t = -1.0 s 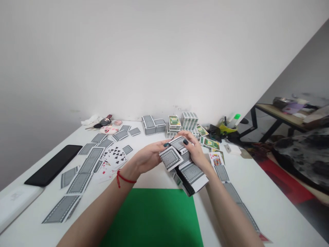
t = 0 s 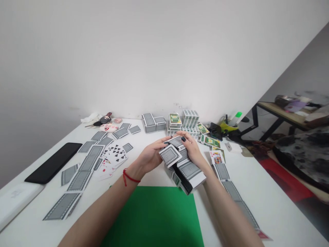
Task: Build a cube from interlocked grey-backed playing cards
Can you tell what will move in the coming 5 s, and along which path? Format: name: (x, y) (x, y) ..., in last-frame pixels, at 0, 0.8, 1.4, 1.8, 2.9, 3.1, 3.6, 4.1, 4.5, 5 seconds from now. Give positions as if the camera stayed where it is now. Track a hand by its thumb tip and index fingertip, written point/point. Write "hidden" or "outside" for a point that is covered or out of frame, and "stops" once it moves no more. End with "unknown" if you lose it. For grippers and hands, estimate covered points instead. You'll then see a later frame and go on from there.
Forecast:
boxy structure of interlocked grey-backed playing cards: (183, 164) (183, 164) (180, 171) (184, 172) (164, 154) (165, 156) stops
left hand: (168, 145)/(174, 137) (163, 139)/(167, 139) (166, 152)/(167, 150) (163, 148)/(170, 149) (161, 169)/(154, 145) (160, 169)/(155, 147) (160, 169)/(156, 148) (164, 171)/(159, 152) (164, 172)/(159, 154) (165, 171)/(161, 158)

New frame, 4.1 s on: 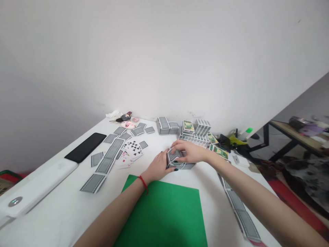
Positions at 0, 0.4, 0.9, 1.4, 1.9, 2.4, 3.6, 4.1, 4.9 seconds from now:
left hand: (175, 170)/(172, 152) (174, 171)/(171, 155) (175, 170)/(172, 159) (174, 169)/(172, 154) (172, 160)/(170, 161) (168, 159)/(169, 161) (167, 159)/(168, 161) (162, 152)/(162, 156) (170, 149)/(171, 140)
right hand: (177, 161)/(172, 156) (177, 161)/(171, 158) (174, 162)/(175, 165) (172, 152)/(170, 153) (184, 167)/(194, 144) (180, 166)/(185, 151) stops

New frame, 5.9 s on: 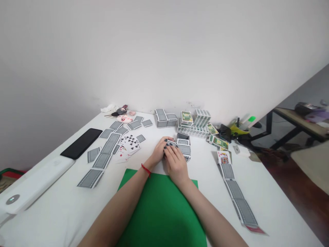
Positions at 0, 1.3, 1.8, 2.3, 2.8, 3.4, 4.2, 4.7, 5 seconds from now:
left hand: (166, 142)/(172, 141) (169, 164)/(169, 138) (169, 159)/(170, 146) (171, 159)/(169, 147) (167, 156)/(169, 149) (174, 159)/(171, 146) stops
right hand: (169, 159)/(163, 150) (171, 154)/(166, 153) (173, 155)/(167, 153) (173, 154)/(169, 158) (173, 160)/(166, 154) (172, 154)/(170, 141) (173, 156)/(167, 148) stops

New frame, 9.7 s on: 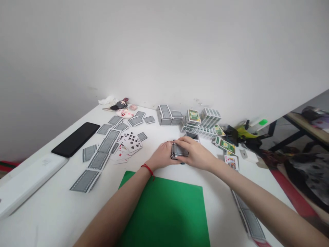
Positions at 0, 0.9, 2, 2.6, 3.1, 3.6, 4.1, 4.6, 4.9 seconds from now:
left hand: (180, 162)/(176, 147) (182, 165)/(176, 149) (180, 162)/(177, 148) (178, 161)/(178, 143) (183, 163)/(179, 145) (180, 160)/(185, 152) (179, 159)/(186, 153) (178, 159)/(184, 153) (172, 158)/(172, 137)
right hand: (178, 158)/(173, 144) (180, 157)/(177, 146) (175, 162)/(173, 145) (180, 161)/(174, 149) (197, 149)/(195, 141) (193, 160)/(191, 148) (189, 164)/(185, 152) (187, 164)/(187, 151) (190, 161)/(207, 142)

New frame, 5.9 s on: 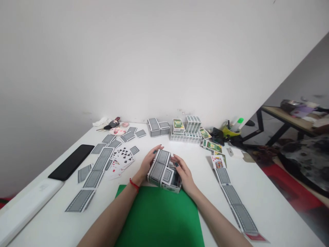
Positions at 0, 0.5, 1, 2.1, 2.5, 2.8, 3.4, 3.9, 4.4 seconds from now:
boxy structure of interlocked grey-backed playing cards: (163, 171) (165, 172) (165, 172) (167, 172) (167, 174) (169, 174) stops
left hand: (157, 154)/(160, 147) (159, 155)/(162, 148) (156, 152)/(160, 147) (156, 152)/(160, 153) (157, 153)/(162, 150) (157, 153)/(160, 149) (158, 152)/(163, 156) (153, 153)/(155, 149) (136, 153)/(135, 154)
right hand: (177, 165)/(175, 155) (177, 164)/(176, 154) (179, 170)/(180, 173) (168, 174)/(168, 175) (167, 173)/(167, 173) (172, 167)/(176, 169) (169, 161)/(172, 160) (174, 160)/(176, 159) (182, 156)/(183, 158)

